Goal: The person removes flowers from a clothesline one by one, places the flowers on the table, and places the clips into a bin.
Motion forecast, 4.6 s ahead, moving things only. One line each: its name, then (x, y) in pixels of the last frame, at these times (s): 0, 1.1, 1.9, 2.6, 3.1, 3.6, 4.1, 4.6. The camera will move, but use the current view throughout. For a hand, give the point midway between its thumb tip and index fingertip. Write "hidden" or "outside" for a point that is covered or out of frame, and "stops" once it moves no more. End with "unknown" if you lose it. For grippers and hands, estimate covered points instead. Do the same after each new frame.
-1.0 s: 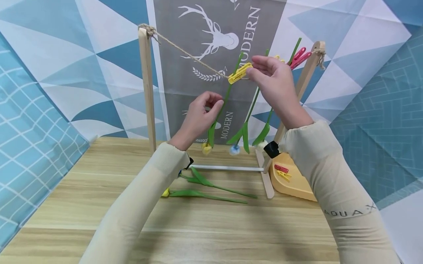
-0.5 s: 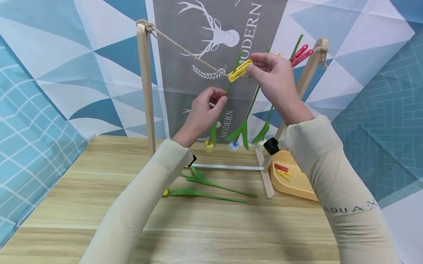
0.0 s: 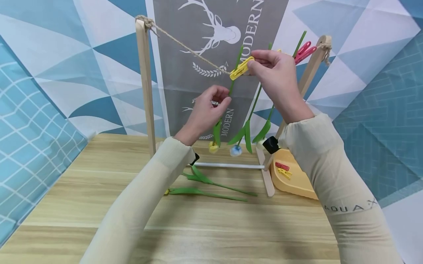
pale yellow tulip: (226, 106) (222, 105) (222, 104) (223, 105) (221, 104) (218, 105) (218, 110) (214, 118)
yellow clothespin: (242, 68) (242, 71) (244, 69) (244, 66) (247, 59) (261, 61) (270, 76) (276, 94)
left hand: (226, 95) (224, 96) (224, 95) (224, 95) (221, 98) (218, 103) (217, 109) (217, 115)
right hand: (246, 56) (244, 61) (247, 58) (250, 54) (256, 48) (271, 52) (279, 67) (282, 88)

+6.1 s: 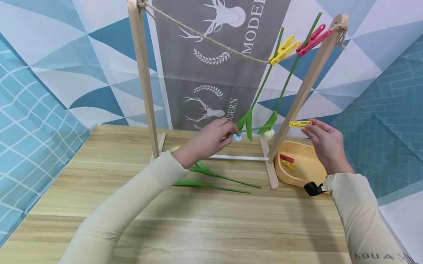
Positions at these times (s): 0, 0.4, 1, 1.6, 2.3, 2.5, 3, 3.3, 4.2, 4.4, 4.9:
pale yellow tulip: (223, 136) (223, 145) (222, 159) (217, 173) (208, 191) (207, 195) (204, 199) (202, 199) stops
yellow clothespin: (300, 124) (303, 134) (300, 152) (292, 162) (287, 165) stops
left hand: (230, 135) (232, 145) (234, 159) (231, 175) (221, 193) (221, 196) (216, 201) (215, 202) (213, 200) (213, 199) (213, 172)
right hand: (305, 121) (310, 132) (306, 151) (294, 161) (287, 166) (287, 167) (287, 171) (287, 173) (285, 167) (287, 161) (284, 143)

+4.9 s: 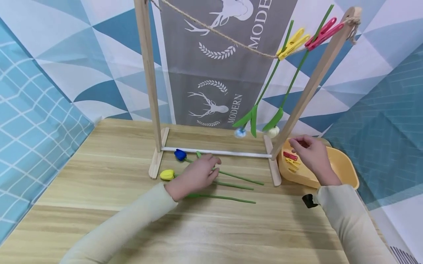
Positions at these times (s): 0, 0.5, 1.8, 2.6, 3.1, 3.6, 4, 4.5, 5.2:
light blue tulip: (266, 87) (266, 87) (266, 87) (267, 85) (267, 87) (266, 86) (264, 88) (252, 92) (235, 114)
yellow clothespin: (293, 44) (293, 44) (293, 44) (291, 46) (291, 47) (293, 50) (294, 51) (300, 45) (314, 68)
left hand: (216, 168) (220, 138) (255, 87) (268, 83) (267, 85) (266, 86) (263, 87) (250, 92) (241, 111)
right hand: (289, 141) (280, 125) (304, 45) (303, 31) (300, 31) (302, 37) (304, 38) (313, 32) (326, 61)

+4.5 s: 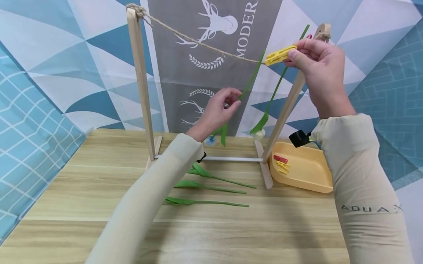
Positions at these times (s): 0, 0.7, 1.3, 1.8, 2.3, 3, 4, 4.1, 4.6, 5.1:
light blue tulip: (240, 99) (225, 120) (217, 138) (210, 154) (199, 169) (194, 187) (195, 201) (195, 203) (194, 217) (195, 218)
yellow clothespin: (281, 56) (294, 76) (294, 113) (294, 130) (292, 143) (291, 155) (292, 162) stops
left hand: (238, 99) (230, 116) (224, 135) (220, 153) (210, 168) (207, 185) (208, 201) (208, 204) (208, 220) (207, 221)
right hand: (289, 45) (303, 70) (301, 111) (300, 130) (297, 144) (295, 155) (297, 160) (297, 161) stops

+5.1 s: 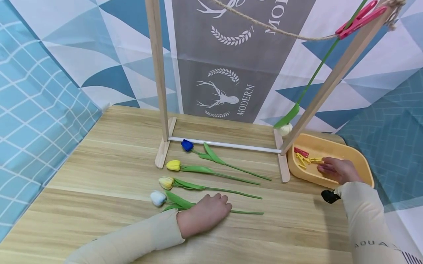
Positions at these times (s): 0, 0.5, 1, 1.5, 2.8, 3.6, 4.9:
white tulip: (316, 71) (316, 71) (316, 71) (316, 71) (316, 71) (314, 70) (269, 103)
red clothespin: (360, 21) (360, 21) (360, 21) (360, 21) (354, 22) (360, 23) (396, 37)
left hand: (219, 212) (217, 213) (220, 203) (229, 144) (319, 52) (324, 60) (285, 99)
right hand: (321, 160) (331, 154) (329, 134) (337, 100) outside (378, 10) (421, 29)

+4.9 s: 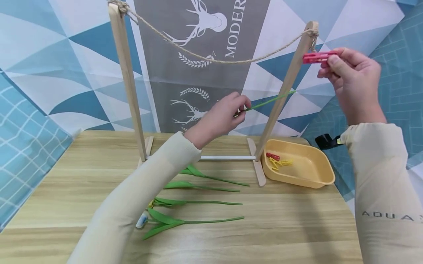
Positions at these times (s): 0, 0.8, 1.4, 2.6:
white tulip: (235, 114) (199, 154) (188, 174) (184, 211)
red clothespin: (319, 58) (296, 120) (291, 143) (294, 155)
left hand: (244, 110) (216, 151) (206, 174) (205, 211)
right hand: (329, 54) (300, 120) (293, 142) (295, 153)

